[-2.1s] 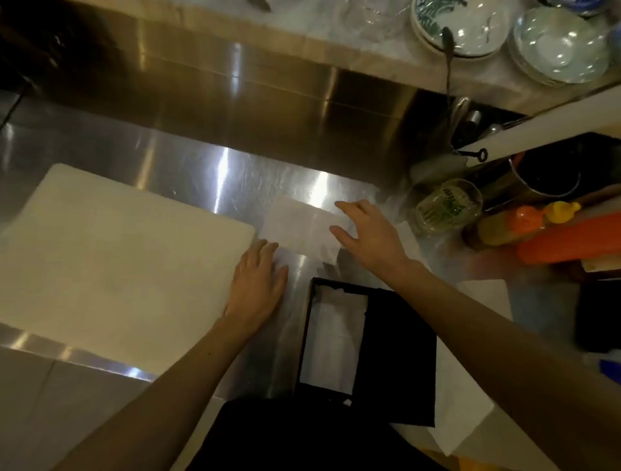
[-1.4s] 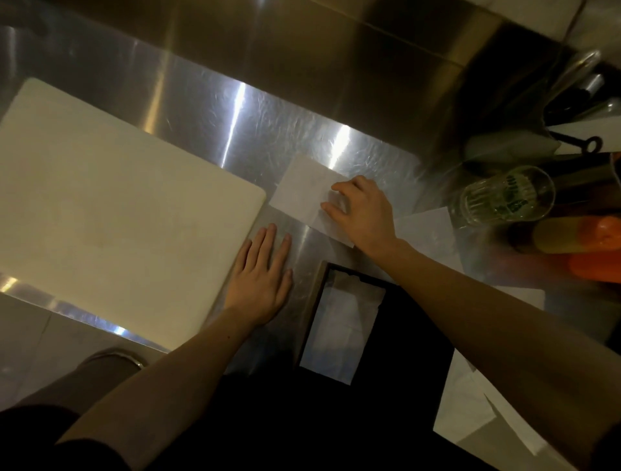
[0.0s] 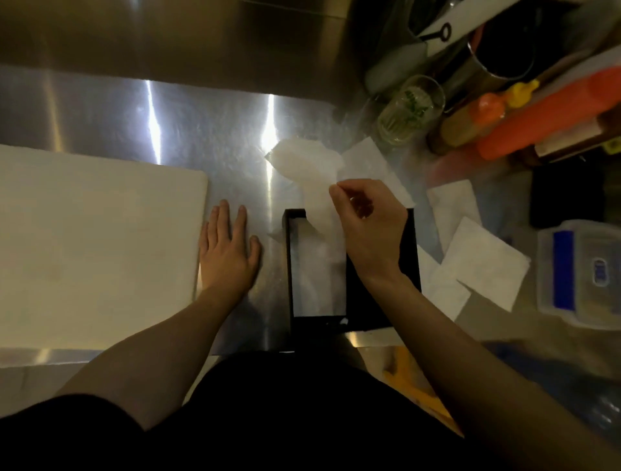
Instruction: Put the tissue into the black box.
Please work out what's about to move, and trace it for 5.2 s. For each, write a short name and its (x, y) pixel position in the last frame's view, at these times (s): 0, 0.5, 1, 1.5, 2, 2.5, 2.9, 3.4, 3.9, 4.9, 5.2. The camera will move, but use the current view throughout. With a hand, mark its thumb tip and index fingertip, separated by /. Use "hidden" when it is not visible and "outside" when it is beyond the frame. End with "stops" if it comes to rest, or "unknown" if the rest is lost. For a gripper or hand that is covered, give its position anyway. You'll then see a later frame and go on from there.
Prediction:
white paper tissue: (314, 185) (318, 261) (315, 266) (314, 267) (316, 276) (316, 276) (316, 276) (316, 276) (316, 276) hidden hidden
white paper tissue: (376, 173) (376, 173) (376, 173) (376, 173) (376, 173) (367, 182) (363, 182) (370, 174) (346, 238) (318, 268) (317, 269)
right hand: (340, 193)/(341, 192) (330, 262)/(340, 257) (306, 269)/(317, 242) (298, 274)/(313, 240) (361, 204)/(372, 190) (375, 183)/(385, 182) (375, 181)/(377, 185) (385, 167)/(383, 172) (366, 242)/(366, 242) (302, 267)/(314, 239) (299, 269)/(312, 235)

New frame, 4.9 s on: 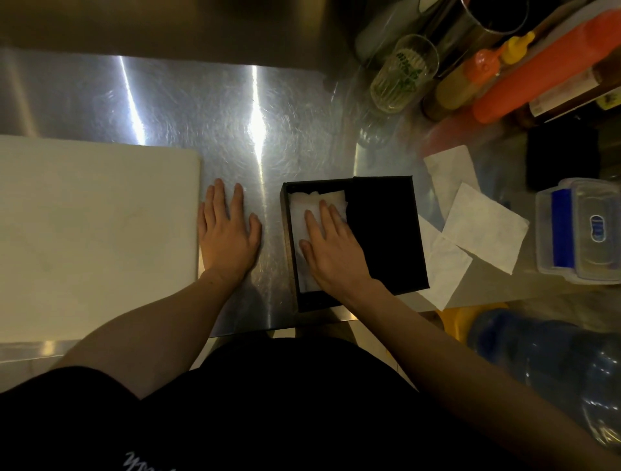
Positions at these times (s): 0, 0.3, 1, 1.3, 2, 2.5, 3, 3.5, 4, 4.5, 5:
white paper tissue: (442, 264) (442, 264) (442, 264) (442, 264) (442, 264) (437, 268) (437, 267) (466, 238) (355, 252) (324, 250) (321, 248)
left hand: (250, 214)/(233, 187) (249, 215)/(232, 187) (249, 216)/(232, 187) (256, 237)/(239, 207) (264, 267)/(248, 240) (264, 267)/(247, 241) (263, 268)/(245, 241) (265, 270)/(250, 243) (257, 268)/(246, 240) stops
right hand: (303, 239)/(312, 210) (299, 242)/(310, 207) (336, 236)/(344, 208) (403, 253)/(410, 234) (432, 256)/(431, 242) (430, 252)/(423, 246) (445, 253)/(441, 248) (478, 241)/(477, 233) (382, 238)/(380, 231) (326, 238)/(339, 220) (312, 239)/(315, 214)

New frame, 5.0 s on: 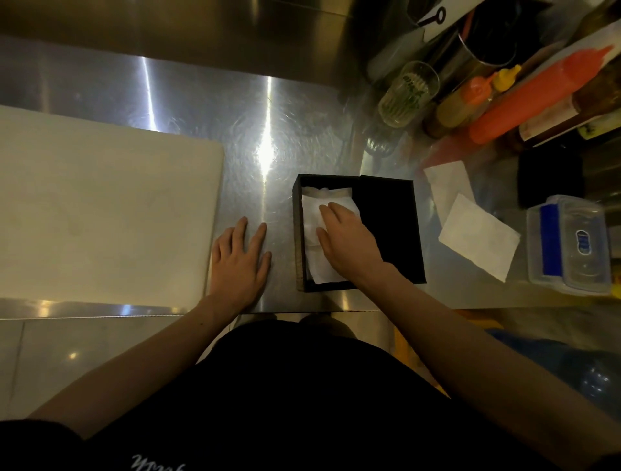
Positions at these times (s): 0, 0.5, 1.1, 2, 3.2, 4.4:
white paper tissue: (479, 237) (479, 237) (479, 237) (479, 237) (467, 231) (446, 208)
right hand: (320, 227)/(324, 206) (305, 230)/(317, 200) (308, 233)/(320, 203) (391, 222)/(394, 202) (480, 237)/(481, 232) (463, 212)/(462, 203)

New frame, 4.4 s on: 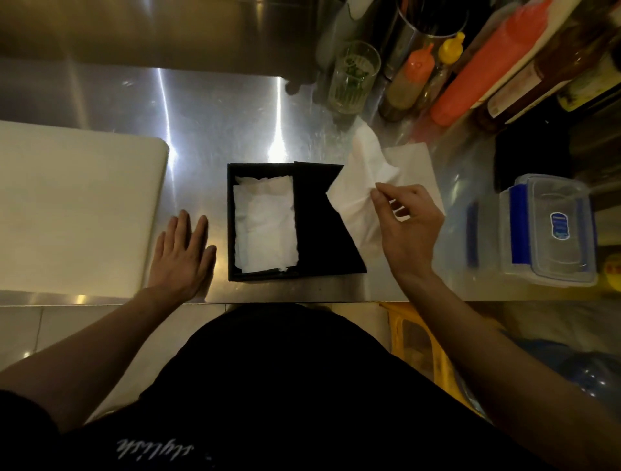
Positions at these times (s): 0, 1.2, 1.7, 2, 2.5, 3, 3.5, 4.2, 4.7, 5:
white paper tissue: (364, 189) (254, 211) (270, 221) (271, 220) (263, 224) (263, 224) (263, 224) (263, 224) hidden hidden
white paper tissue: (415, 175) (415, 175) (415, 175) (415, 175) (415, 175) (415, 175) (410, 181) (366, 158) (264, 206) (267, 217)
right hand: (378, 192)/(379, 183) (250, 208)/(255, 187) (244, 228)/(262, 196) (247, 224)/(263, 194) (256, 201)/(267, 170) (407, 180)/(416, 173) (414, 179)/(416, 182) (364, 161)/(362, 162) (271, 192)/(273, 193) (251, 226)/(268, 221)

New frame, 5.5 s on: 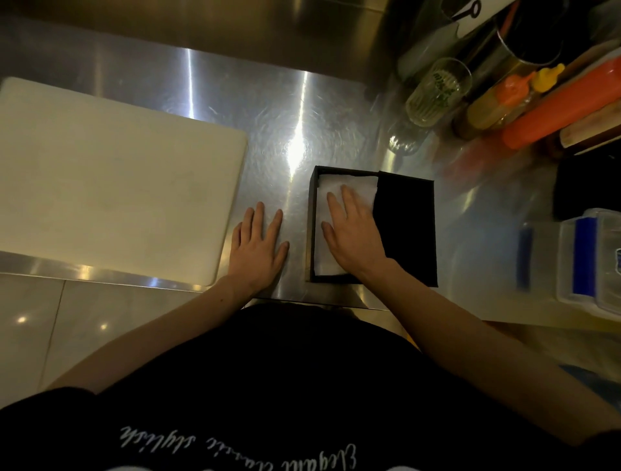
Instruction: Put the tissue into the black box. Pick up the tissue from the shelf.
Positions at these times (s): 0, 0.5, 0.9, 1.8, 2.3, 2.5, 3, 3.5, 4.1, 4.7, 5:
left hand: (285, 242)/(275, 213) (284, 244)/(274, 212) (277, 234)/(271, 213) (116, 371)/(88, 347) outside unknown
right hand: (324, 223)/(333, 195) (317, 228)/(330, 197) (322, 207)/(330, 184) (168, 297)/(132, 261) outside unknown

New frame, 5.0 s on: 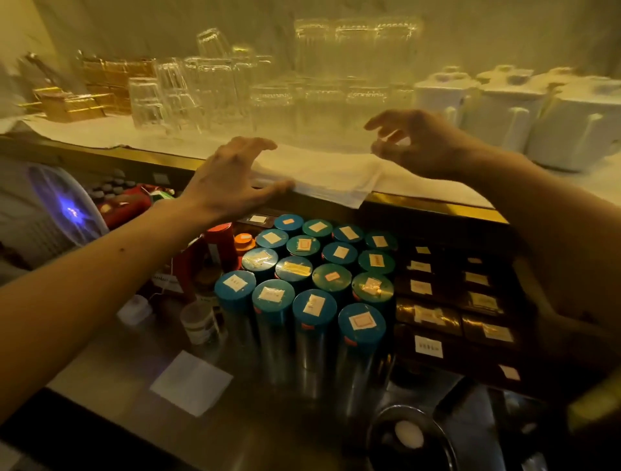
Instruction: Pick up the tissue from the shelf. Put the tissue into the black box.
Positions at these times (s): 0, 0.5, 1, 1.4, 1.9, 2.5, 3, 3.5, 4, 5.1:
stack of white tissues: (316, 175) (316, 175) (316, 169) (314, 168) (310, 162) (275, 165) (101, 198) outside hidden hidden
left hand: (290, 183)/(274, 147) (258, 178)/(262, 155) (260, 172)/(266, 135) (250, 168)/(258, 151) (247, 156)/(251, 140) (203, 155)/(205, 142) outside unknown
right hand: (372, 149)/(363, 132) (373, 161)/(359, 148) (383, 170)/(367, 161) (382, 164)/(369, 157) (380, 160)/(371, 148) (345, 148)/(336, 139) (168, 171)/(166, 167) outside unknown

